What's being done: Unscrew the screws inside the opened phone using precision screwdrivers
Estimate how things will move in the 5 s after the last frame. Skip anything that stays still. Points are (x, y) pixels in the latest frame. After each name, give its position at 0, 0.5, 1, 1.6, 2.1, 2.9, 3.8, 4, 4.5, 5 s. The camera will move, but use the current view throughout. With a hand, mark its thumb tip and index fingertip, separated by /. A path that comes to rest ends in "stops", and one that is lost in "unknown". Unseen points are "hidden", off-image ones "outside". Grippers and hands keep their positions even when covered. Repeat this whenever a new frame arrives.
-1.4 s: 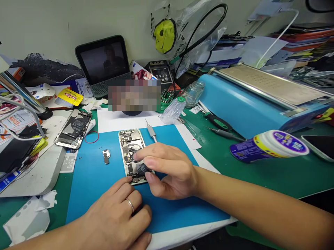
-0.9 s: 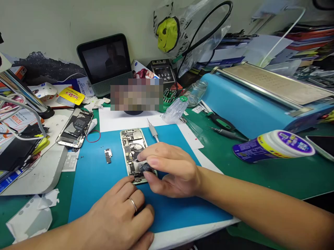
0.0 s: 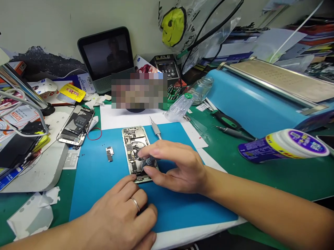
dark gray precision screwdriver: (149, 162) (147, 154) (141, 154) (142, 153) (141, 152) (150, 147) (144, 150) (146, 148) (145, 154) (146, 158)
left hand: (151, 227)/(151, 221) (153, 224)/(154, 216) (155, 227)/(154, 212) (151, 227)/(156, 213) (152, 227)/(156, 213) (154, 231)/(154, 213) (154, 223)/(152, 210) stops
right hand: (148, 166)/(146, 155) (146, 162)/(157, 144) (138, 161)/(147, 145) (140, 161)/(149, 144) (139, 159)/(147, 143) (149, 155)/(159, 136) (138, 160)/(136, 143) (141, 157)/(141, 137) (138, 166)/(139, 145) (138, 166)/(137, 149)

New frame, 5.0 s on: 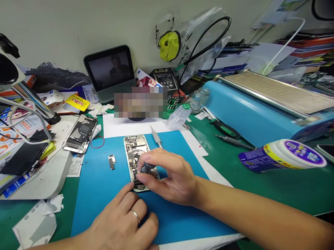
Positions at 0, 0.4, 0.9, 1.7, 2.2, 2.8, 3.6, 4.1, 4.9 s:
dark gray precision screwdriver: (147, 167) (147, 168) (142, 171) (136, 175) (135, 175) (134, 175) (135, 174) (136, 172) (135, 170)
left hand: (157, 233)/(154, 219) (157, 234)/(155, 220) (157, 235)/(153, 220) (157, 237)/(152, 222) stops
right hand: (140, 175)/(139, 159) (140, 173)/(140, 159) (138, 179)/(137, 168) (135, 181)/(132, 172) (137, 177)/(131, 174) (136, 180)/(130, 172) (137, 175)/(127, 169) (138, 176)/(128, 166) (135, 177)/(128, 163)

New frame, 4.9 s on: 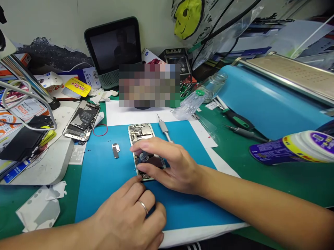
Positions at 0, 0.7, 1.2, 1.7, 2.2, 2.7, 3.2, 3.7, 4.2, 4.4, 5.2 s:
dark gray precision screwdriver: (144, 158) (146, 154) (141, 153) (143, 149) (150, 141) (149, 140) (172, 119) (163, 131) (156, 125) stops
silver precision screwdriver: (163, 127) (163, 127) (163, 127) (163, 127) (163, 127) (163, 127) (163, 127) (163, 127) (182, 134) (179, 131) hidden
right hand: (142, 166)/(138, 150) (144, 164)/(146, 141) (138, 165)/(142, 143) (138, 160)/(142, 137) (144, 148)/(153, 128) (144, 148)/(152, 127) (166, 120)/(158, 121) (162, 126)/(154, 130) (163, 119)/(163, 121) (166, 123)/(162, 121) (189, 115)/(227, 85)

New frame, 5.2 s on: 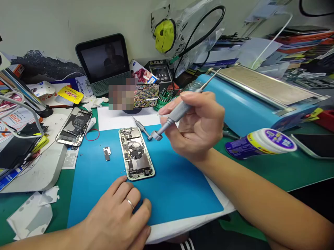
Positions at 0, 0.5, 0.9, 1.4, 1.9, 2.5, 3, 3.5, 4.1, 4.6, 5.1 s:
silver precision screwdriver: (183, 108) (171, 121) (168, 125) (142, 155) (139, 160) (139, 161) (137, 165) stops
left hand: (149, 222)/(151, 208) (149, 223)/(151, 208) (149, 223)/(151, 207) (149, 221)/(149, 207) (150, 219)/(149, 206) (149, 217)/(149, 205) stops
right hand: (164, 120)/(180, 100) (160, 134)/(188, 100) (162, 132)/(177, 111) (140, 164)/(139, 153) (137, 169)/(133, 156) (137, 170)/(132, 158) (135, 175)/(132, 168) (136, 175)/(132, 169) (135, 173)/(130, 167) (135, 173)/(130, 166) (135, 176)/(131, 167)

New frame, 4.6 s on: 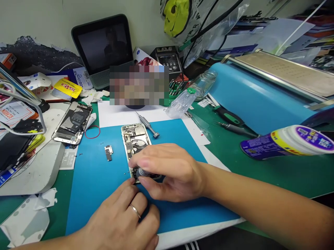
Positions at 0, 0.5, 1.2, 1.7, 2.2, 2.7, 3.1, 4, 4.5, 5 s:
dark gray precision screwdriver: (148, 125) (148, 125) (148, 125) (148, 125) (148, 125) (148, 125) (148, 125) (148, 125) (148, 125) (156, 126)
silver precision screwdriver: (141, 172) (142, 172) (142, 169) (144, 153) (138, 155) (140, 153) (145, 150) (151, 126) (152, 119) (151, 114)
right hand: (141, 178)/(135, 173) (140, 182)/(136, 174) (140, 178)/(135, 165) (139, 162)/(145, 144) (135, 167)/(138, 146) (136, 165)/(141, 144) (141, 157)/(146, 140) (158, 118)/(152, 119) (150, 128)/(154, 132) (152, 134)/(154, 135)

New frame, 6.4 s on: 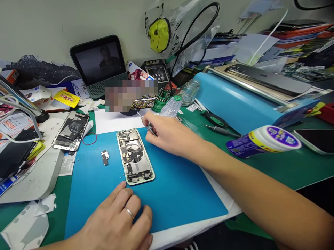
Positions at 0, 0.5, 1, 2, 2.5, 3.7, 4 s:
dark gray precision screwdriver: (150, 127) (147, 117) (162, 131) (127, 171) (128, 170) (149, 148) (146, 154)
left hand: (147, 225)/(150, 211) (145, 225)/(150, 211) (148, 225)/(151, 211) (151, 225)/(149, 212) (151, 226)/(149, 212) (129, 173)/(129, 170) (128, 174)/(130, 175)
right hand: (151, 132)/(145, 129) (146, 125)/(140, 124) (151, 140)/(147, 136) (130, 180)/(127, 176) (132, 177)/(126, 173) (145, 151)/(151, 131) (140, 161)/(143, 142)

